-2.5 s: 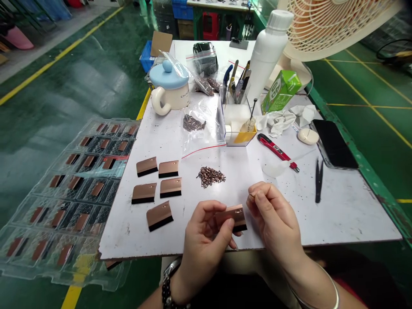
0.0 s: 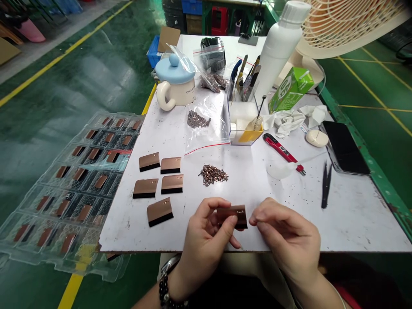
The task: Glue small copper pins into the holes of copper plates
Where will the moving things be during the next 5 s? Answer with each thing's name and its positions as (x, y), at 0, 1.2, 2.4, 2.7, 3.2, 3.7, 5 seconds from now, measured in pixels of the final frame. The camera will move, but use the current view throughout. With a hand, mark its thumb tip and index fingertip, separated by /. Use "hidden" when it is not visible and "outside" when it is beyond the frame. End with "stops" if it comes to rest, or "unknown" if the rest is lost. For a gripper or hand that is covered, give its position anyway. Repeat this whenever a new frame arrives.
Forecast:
copper plate with black edge: (232, 217) (233, 219) (233, 220) (232, 217) (233, 222) (233, 227) (214, 250)
white glue squeeze bottle with long nozzle: (281, 171) (281, 171) (281, 171) (281, 171) (281, 171) (291, 156) hidden
small copper pin: (250, 221) (241, 219) (241, 220) hidden hidden hidden hidden
left hand: (237, 216)/(230, 208) (239, 219)/(230, 213) (236, 221)/(229, 217) (236, 218)/(228, 211) (236, 219)/(226, 217) (237, 225)/(226, 221) (209, 260)/(208, 274)
right hand: (259, 223)/(259, 222) (249, 226)/(246, 219) (245, 220)/(245, 215) (244, 215)/(243, 212) (289, 195)/(316, 174) (284, 162)/(301, 167) (272, 176)/(276, 158)

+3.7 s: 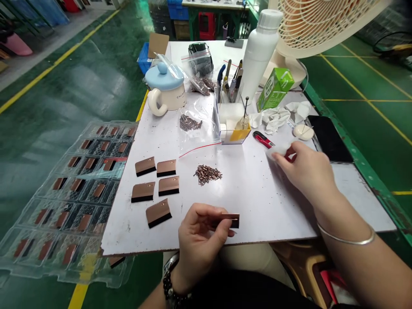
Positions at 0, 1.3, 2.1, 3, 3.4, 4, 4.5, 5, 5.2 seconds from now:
copper plate with black edge: (226, 221) (209, 241) (230, 261) (231, 251) (228, 242) (213, 217) (228, 225) (228, 228) (214, 218)
thin black applicator stick: (245, 110) (245, 110) (281, 209) (272, 209) (280, 138) (248, 109) stops
left hand: (229, 218)/(219, 216) (205, 252)/(201, 260) (224, 289)/(230, 306) (227, 275)/(222, 286) (217, 270)/(213, 285) (215, 215)/(206, 216) (227, 229)/(222, 221) (226, 235)/(222, 228) (215, 220)/(212, 216)
right hand: (273, 158)/(288, 161) (257, 170)/(257, 154) (306, 191)/(337, 173) (294, 186)/(317, 169) (302, 138)/(337, 105) (259, 164)/(261, 147) (245, 224)/(242, 226) (243, 229)/(240, 233) (241, 217)/(236, 216)

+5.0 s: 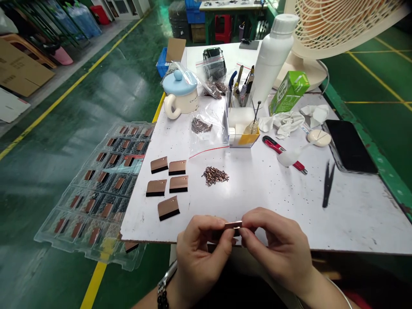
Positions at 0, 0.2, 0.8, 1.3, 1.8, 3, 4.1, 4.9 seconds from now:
copper plate with black edge: (231, 227) (218, 217) (205, 207) stops
copper plate with black edge: (169, 208) (169, 208) (167, 215) (233, 231) (241, 215) stops
white glue squeeze bottle with long nozzle: (289, 158) (289, 158) (289, 158) (316, 153) (335, 189) (311, 206) (310, 204) (290, 168)
left hand: (228, 234)/(224, 227) (219, 219)/(216, 215) (174, 215)/(166, 205) (245, 233)/(231, 227) (251, 216)/(243, 215) stops
right hand: (245, 230)/(241, 234) (244, 219)/(240, 217) (328, 164)/(335, 153) (304, 157)/(313, 156) (359, 207)/(346, 195) (312, 213)/(317, 226) (318, 210)/(321, 226) unknown

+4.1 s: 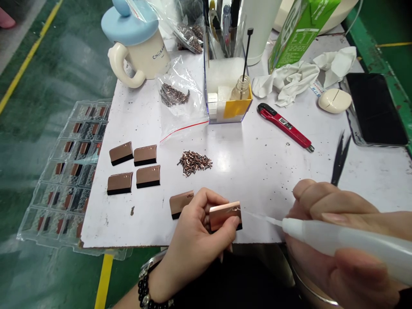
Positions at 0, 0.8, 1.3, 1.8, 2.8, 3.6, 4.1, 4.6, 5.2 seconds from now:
copper plate with black edge: (225, 216) (224, 218) (217, 230) (211, 236) (213, 235) (210, 223) (211, 223) (211, 225) (217, 231)
white glue squeeze bottle with long nozzle: hidden (295, 152) (285, 134) (268, 137) stops
small copper pin: hidden hidden hidden hidden (207, 167) (236, 221) (228, 219) (229, 221) (232, 227)
left hand: (239, 216)/(226, 213) (238, 217)/(225, 213) (234, 227)/(223, 221) (232, 237)/(221, 228) (234, 239)/(222, 230) (226, 220)/(219, 207) (228, 222)/(217, 213) (227, 225)/(216, 217) (227, 230)/(218, 226)

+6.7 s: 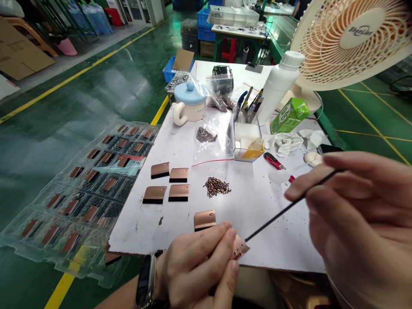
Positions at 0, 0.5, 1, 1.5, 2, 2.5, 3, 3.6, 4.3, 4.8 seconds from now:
copper plate with black edge: (239, 247) (238, 247) (238, 246) (238, 242) (227, 235) (235, 243) (236, 246) (233, 229) (228, 223) (228, 223)
copper plate with black edge: (178, 193) (178, 193) (178, 193) (178, 193) (178, 193) (178, 193) (178, 193) (178, 193) (179, 203) (265, 258)
white glue squeeze bottle with long nozzle: (280, 176) (280, 176) (280, 176) (280, 176) (280, 176) (280, 176) (280, 176) (280, 176) (280, 176) (309, 182)
thin black applicator stick: (291, 205) (266, 216) (288, 176) (263, 135) stops
left hand: (221, 257)/(248, 246) (216, 253)/(252, 248) (220, 255)/(245, 255) (235, 250)/(237, 245) (228, 243)/(227, 235) (226, 254)/(232, 245) (227, 256)/(233, 248) (232, 227)/(232, 221) (184, 205)/(181, 196) (269, 268)/(270, 251)
right hand: (305, 196)/(327, 160) (279, 201)/(286, 176) (293, 172)/(319, 142) (280, 128)/(274, 115) (261, 195)/(260, 187) (253, 247)/(246, 242) (253, 249)/(246, 246) (272, 229)/(273, 221) (293, 183)/(303, 174) (296, 183)/(314, 187)

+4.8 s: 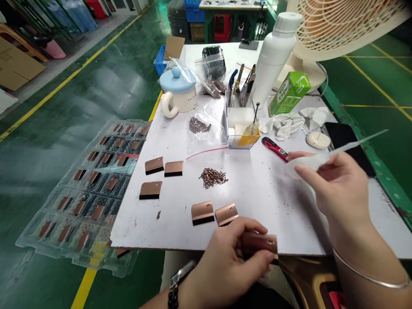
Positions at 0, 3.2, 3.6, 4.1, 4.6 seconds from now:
copper plate with black edge: (261, 245) (249, 234) (248, 237) stops
white glue squeeze bottle with long nozzle: (308, 164) (367, 186) (270, 158) (266, 158) (266, 158)
left hand: (265, 255)/(265, 239) (259, 238)/(245, 229) (259, 243)/(244, 231) (258, 247)/(245, 236) (259, 249)/(245, 237)
right hand: (294, 166)/(314, 169) (397, 185)/(379, 194) (265, 166)/(283, 158) (233, 182)/(230, 184) (235, 181)/(230, 180)

